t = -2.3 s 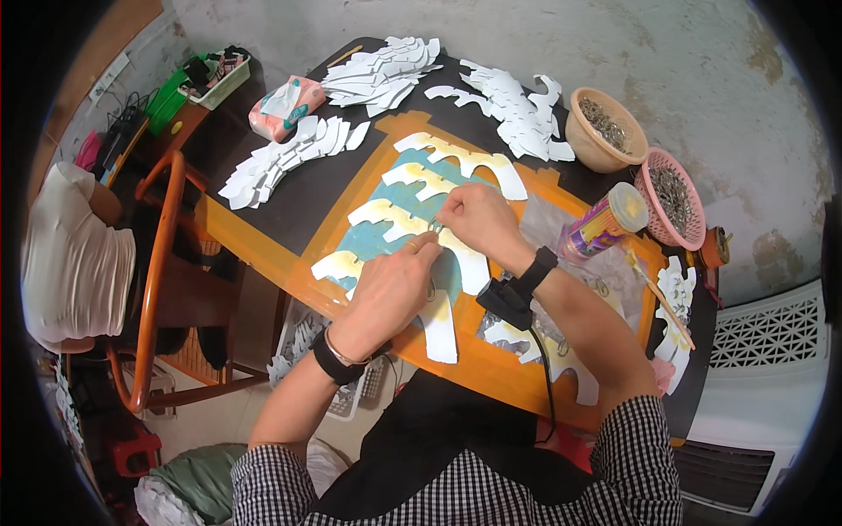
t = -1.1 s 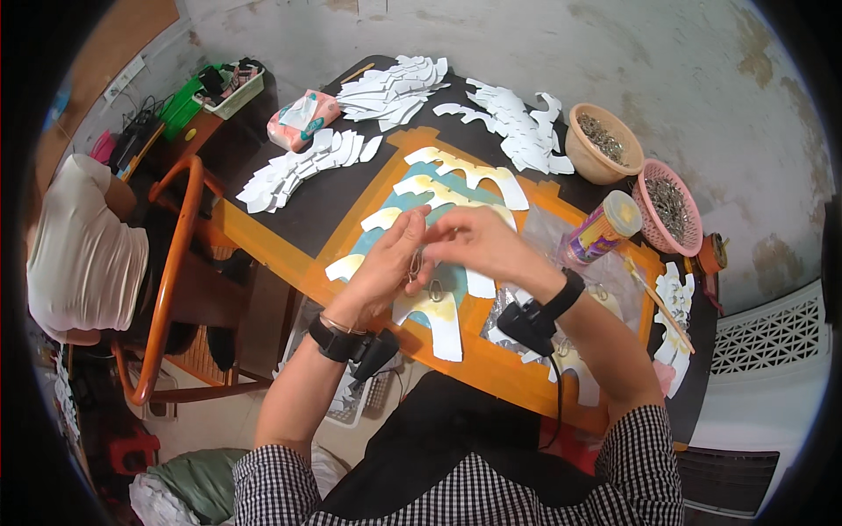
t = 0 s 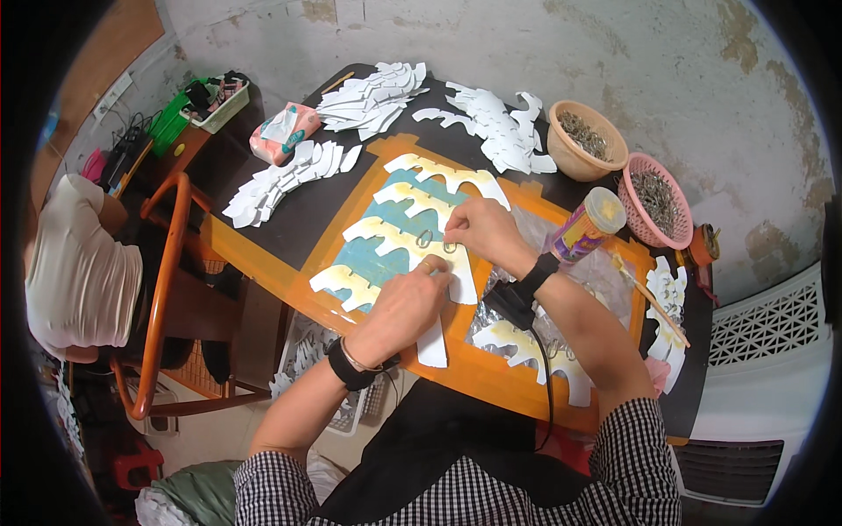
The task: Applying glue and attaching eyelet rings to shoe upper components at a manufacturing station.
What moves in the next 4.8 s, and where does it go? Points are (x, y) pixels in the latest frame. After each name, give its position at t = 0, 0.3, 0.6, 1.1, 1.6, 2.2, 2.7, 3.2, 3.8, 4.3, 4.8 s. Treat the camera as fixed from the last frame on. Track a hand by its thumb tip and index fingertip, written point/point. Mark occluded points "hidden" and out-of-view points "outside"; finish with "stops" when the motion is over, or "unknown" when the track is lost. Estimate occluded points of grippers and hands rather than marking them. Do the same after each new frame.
metal eyelet ring: hidden hidden hidden hidden hidden hidden (464, 229) (457, 222) (455, 229) (486, 189) (473, 212)
small bunch of metal rings: hidden hidden hidden hidden hidden (447, 270) (414, 254) hidden hidden hidden hidden
left hand: (436, 293)/(443, 284) (437, 288)/(443, 279) (439, 283)/(443, 279) (441, 283)/(439, 281) (447, 237)/(440, 229) (452, 229)/(474, 258) (422, 216)/(440, 222) (454, 216)/(457, 242) (454, 237)/(453, 247) (447, 260)/(464, 242) (470, 262)/(475, 253)
right hand: (449, 238)/(455, 233) (449, 237)/(455, 232) (447, 238)/(455, 234) (446, 239)/(458, 237) (457, 224)/(461, 222) (464, 253)/(461, 247) (475, 226)/(482, 227) (467, 220)/(477, 218) (458, 228)/(454, 226) (487, 180)/(487, 181) (474, 199)/(475, 199)

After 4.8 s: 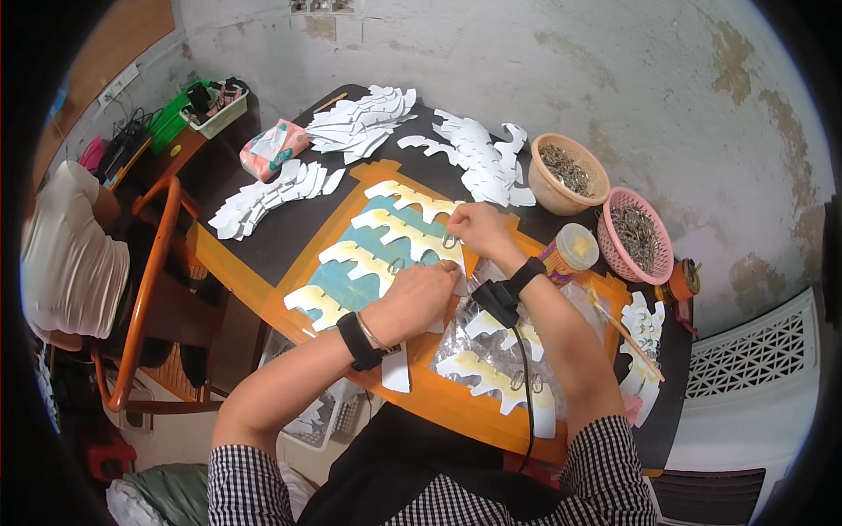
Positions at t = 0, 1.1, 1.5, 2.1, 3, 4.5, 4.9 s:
metal eyelet ring: hidden hidden hidden hidden (428, 217) (423, 237) (427, 236)
left hand: (441, 291)/(446, 282) (430, 282)/(445, 281) (429, 272)/(447, 273) (418, 230)/(427, 225) (410, 266)/(416, 260) (411, 258)/(412, 256) (412, 253)/(412, 254)
right hand: (451, 228)/(453, 228) (445, 232)/(455, 231) (444, 231)/(453, 231) (451, 228)/(458, 233) (429, 225)/(429, 218) (424, 229)/(432, 228) (431, 231)/(435, 229)

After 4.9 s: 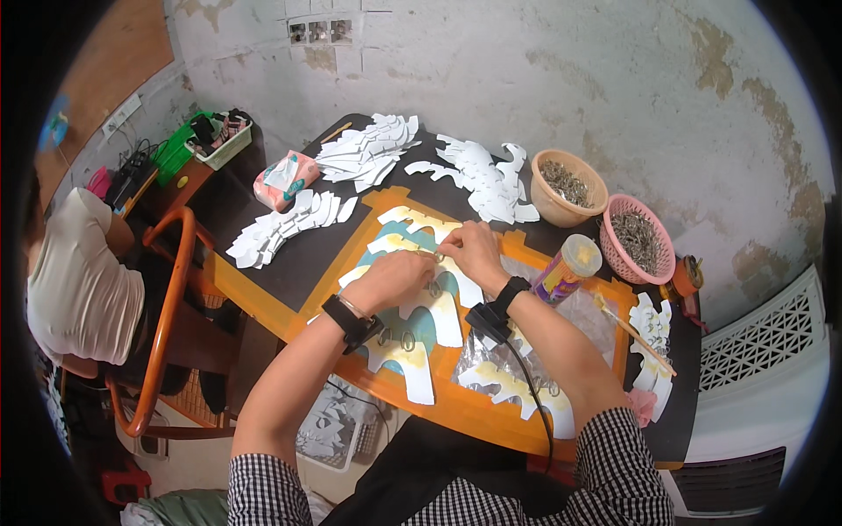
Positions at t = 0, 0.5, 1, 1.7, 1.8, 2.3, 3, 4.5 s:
metal eyelet ring: hidden hidden (407, 253) (467, 218) stops
left hand: (425, 274)/(425, 275) (428, 269)/(430, 269) (396, 206)/(417, 228) (316, 252)/(336, 259) (305, 266)/(321, 269) (310, 282)/(315, 278) stops
right hand: (441, 252)/(445, 251) (444, 250)/(443, 243) (426, 252)/(423, 242) (467, 215)/(470, 216) (467, 216)/(471, 217) (464, 221)/(474, 222) (467, 218)/(467, 217) (469, 229)/(468, 218)

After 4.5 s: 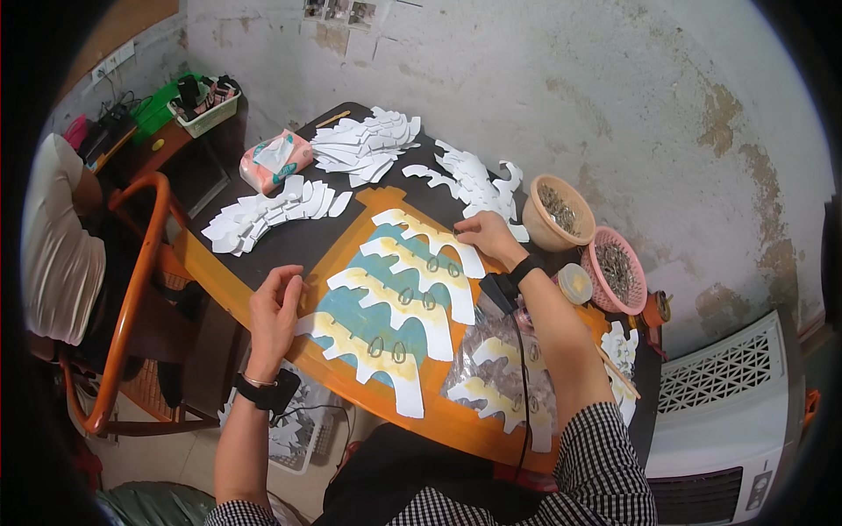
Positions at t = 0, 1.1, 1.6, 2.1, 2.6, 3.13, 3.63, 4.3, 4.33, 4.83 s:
metal eyelet ring: hidden hidden hidden hidden hidden (353, 308) (410, 248) (441, 230) stops
small bunch of metal rings: hidden (320, 307) (330, 301) (341, 295) (348, 294) (351, 294) (336, 298) hidden hidden hidden
left hand: (297, 280)/(300, 274) (283, 252)/(333, 254) (303, 255)/(361, 261) (294, 254)/(360, 249) (329, 268)/(359, 250) (325, 265)/(358, 250) (327, 276)/(343, 260) (278, 286)/(292, 278) stops
right hand: (457, 240)/(457, 229) (341, 305)/(334, 284) (342, 322)/(335, 311) (360, 295)/(348, 280) (369, 290)/(361, 280) (388, 296)/(367, 289) (420, 249)/(410, 240) (443, 224)/(435, 210) stops

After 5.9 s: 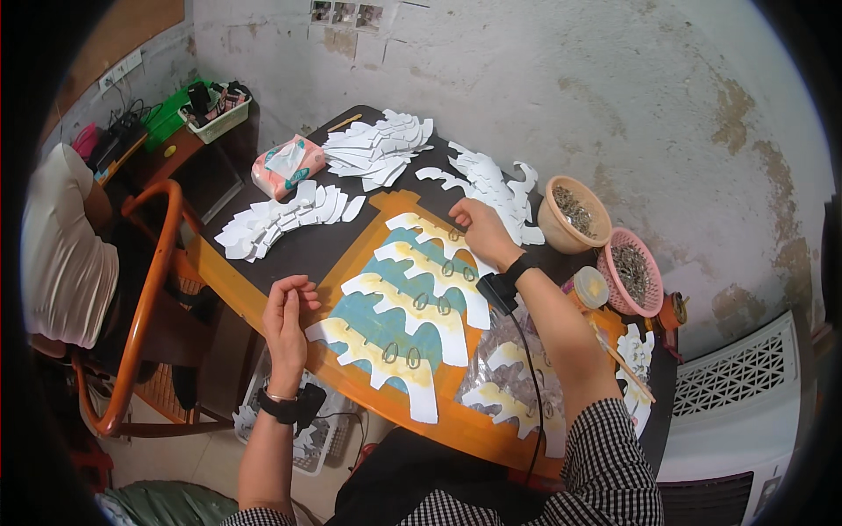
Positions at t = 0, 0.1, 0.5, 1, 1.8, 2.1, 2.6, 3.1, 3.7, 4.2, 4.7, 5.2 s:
handful of metal rings: hidden hidden hidden hidden hidden hidden (570, 216) (594, 203) (533, 400) (533, 413) (536, 422) (545, 426)
left hand: (293, 289)/(306, 280) (294, 288)/(307, 279) (305, 303)/(308, 278) (554, 433)/(568, 381) (472, 429)/(477, 404) (471, 421)/(479, 403) (478, 412)/(488, 402) (476, 405)/(480, 384) (529, 363)/(550, 365) (531, 375)/(551, 377) (545, 391)/(558, 392) (548, 393)/(559, 401)
right hand: (467, 231)/(455, 219) (473, 227)/(462, 215) (436, 277)/(408, 273) (570, 370)/(544, 361) (579, 229)/(581, 209) (559, 234)/(555, 210) (567, 226)/(566, 215) (597, 199)/(596, 193) (542, 416)/(537, 402) (545, 427)/(553, 411) (541, 422)/(551, 410) (549, 416)/(573, 403)

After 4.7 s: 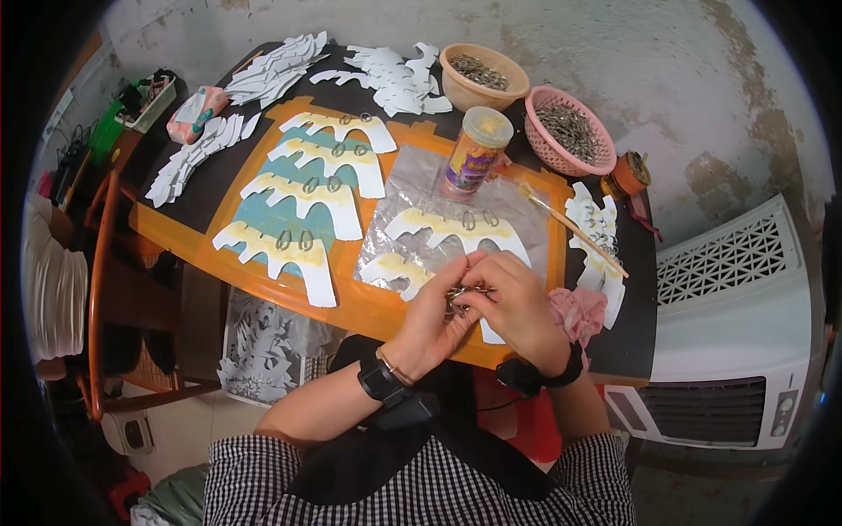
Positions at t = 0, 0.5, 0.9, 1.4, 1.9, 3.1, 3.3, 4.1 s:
handful of metal rings: (458, 299) (473, 304) (466, 302) (465, 292) (473, 303) (457, 311) (401, 314) hidden
metal eyelet ring: hidden hidden hidden hidden hidden (505, 277) (503, 259) (429, 274)
left hand: (462, 259)/(481, 260) (471, 263)/(488, 272) (463, 257)/(481, 268) (458, 251)/(474, 267) (470, 262)/(485, 274) (461, 274)/(478, 290) (433, 302)/(443, 305) (415, 318)/(412, 298)
right hand: (465, 298)/(471, 281) (476, 291)/(499, 269) (466, 295)/(479, 280) (474, 298)/(477, 283) (476, 300)/(489, 280) (521, 285)/(519, 268) (510, 270)/(508, 258) (436, 269)/(436, 262)

